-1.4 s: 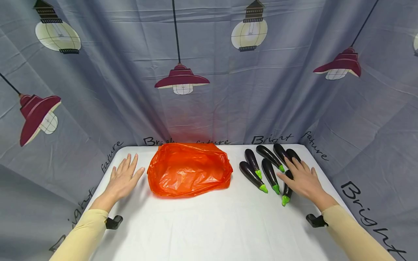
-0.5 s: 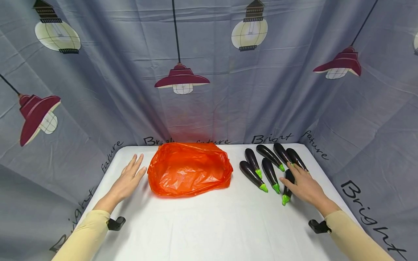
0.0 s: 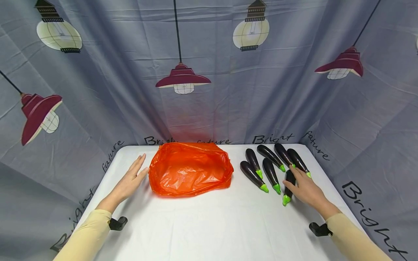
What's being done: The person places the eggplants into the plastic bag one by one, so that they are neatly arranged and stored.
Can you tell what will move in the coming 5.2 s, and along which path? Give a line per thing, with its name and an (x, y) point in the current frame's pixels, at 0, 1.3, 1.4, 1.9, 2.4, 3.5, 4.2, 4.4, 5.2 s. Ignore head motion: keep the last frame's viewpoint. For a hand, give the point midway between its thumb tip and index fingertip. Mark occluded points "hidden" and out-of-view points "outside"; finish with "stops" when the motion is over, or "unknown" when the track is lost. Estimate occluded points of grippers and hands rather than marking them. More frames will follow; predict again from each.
dark purple eggplant with green stem: (289, 187) (289, 187) (289, 187) (289, 187) (288, 186) (290, 186) (286, 179) (283, 175) (261, 168)
left hand: (149, 162) (160, 162) (161, 161) (162, 162) (164, 163) (163, 166) stops
right hand: (292, 173) (298, 178) (298, 178) (298, 179) (296, 179) (299, 180) (297, 175) (293, 172) (271, 166)

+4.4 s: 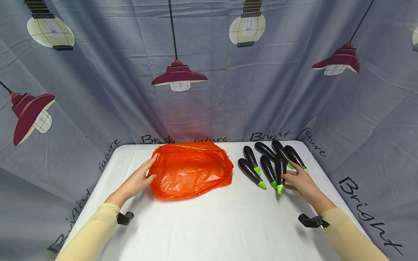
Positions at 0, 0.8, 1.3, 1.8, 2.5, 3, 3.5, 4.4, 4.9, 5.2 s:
dark purple eggplant with green stem: (280, 173) (259, 166) (239, 165) (215, 171) (187, 177) (176, 172) (169, 171) (163, 178) stops
right hand: (291, 169) (269, 163) (247, 161) (222, 166) (192, 172) (182, 167) (175, 168) (174, 172) (180, 171) (183, 171)

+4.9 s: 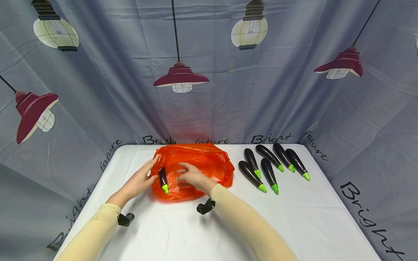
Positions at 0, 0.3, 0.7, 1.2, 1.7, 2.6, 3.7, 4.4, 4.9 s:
right hand: (180, 172) (183, 172) (194, 173) (211, 176) (228, 181) (264, 169) (294, 161) (302, 162) (305, 163)

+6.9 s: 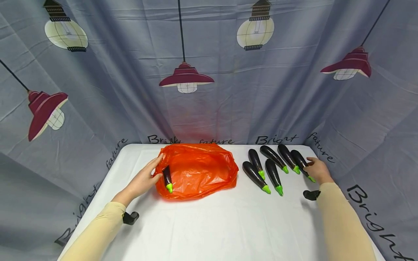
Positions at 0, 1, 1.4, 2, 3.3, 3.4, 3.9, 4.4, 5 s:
dark purple eggplant with green stem: (302, 165) (304, 171) (306, 170) (300, 155) (256, 153) (253, 155) (238, 161) (221, 167) (205, 175)
right hand: (313, 165) (314, 169) (315, 168) (309, 154) (265, 152) (261, 153) (244, 159) (228, 165) (211, 173)

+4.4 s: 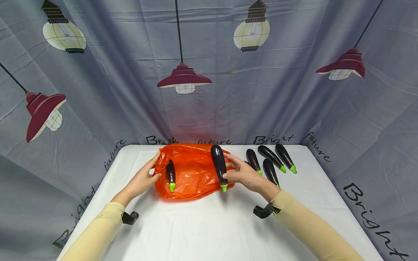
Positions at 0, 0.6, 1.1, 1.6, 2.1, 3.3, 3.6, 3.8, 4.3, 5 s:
dark purple eggplant with green stem: (219, 167) (203, 175) (194, 174) (188, 172) (183, 170) (178, 172) stops
right hand: (226, 165) (209, 172) (200, 172) (193, 169) (187, 166) (182, 170) (182, 171) (183, 170) (187, 170) (198, 172)

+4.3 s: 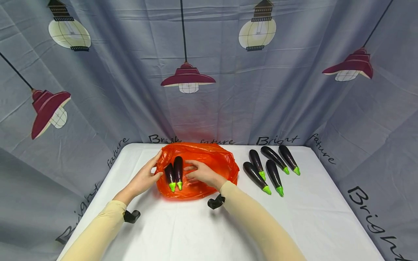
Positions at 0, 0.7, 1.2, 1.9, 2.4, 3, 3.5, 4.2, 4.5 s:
right hand: (189, 169) (201, 172) (213, 172) (240, 165) (258, 159) (273, 157) (291, 152) (301, 163) (301, 165)

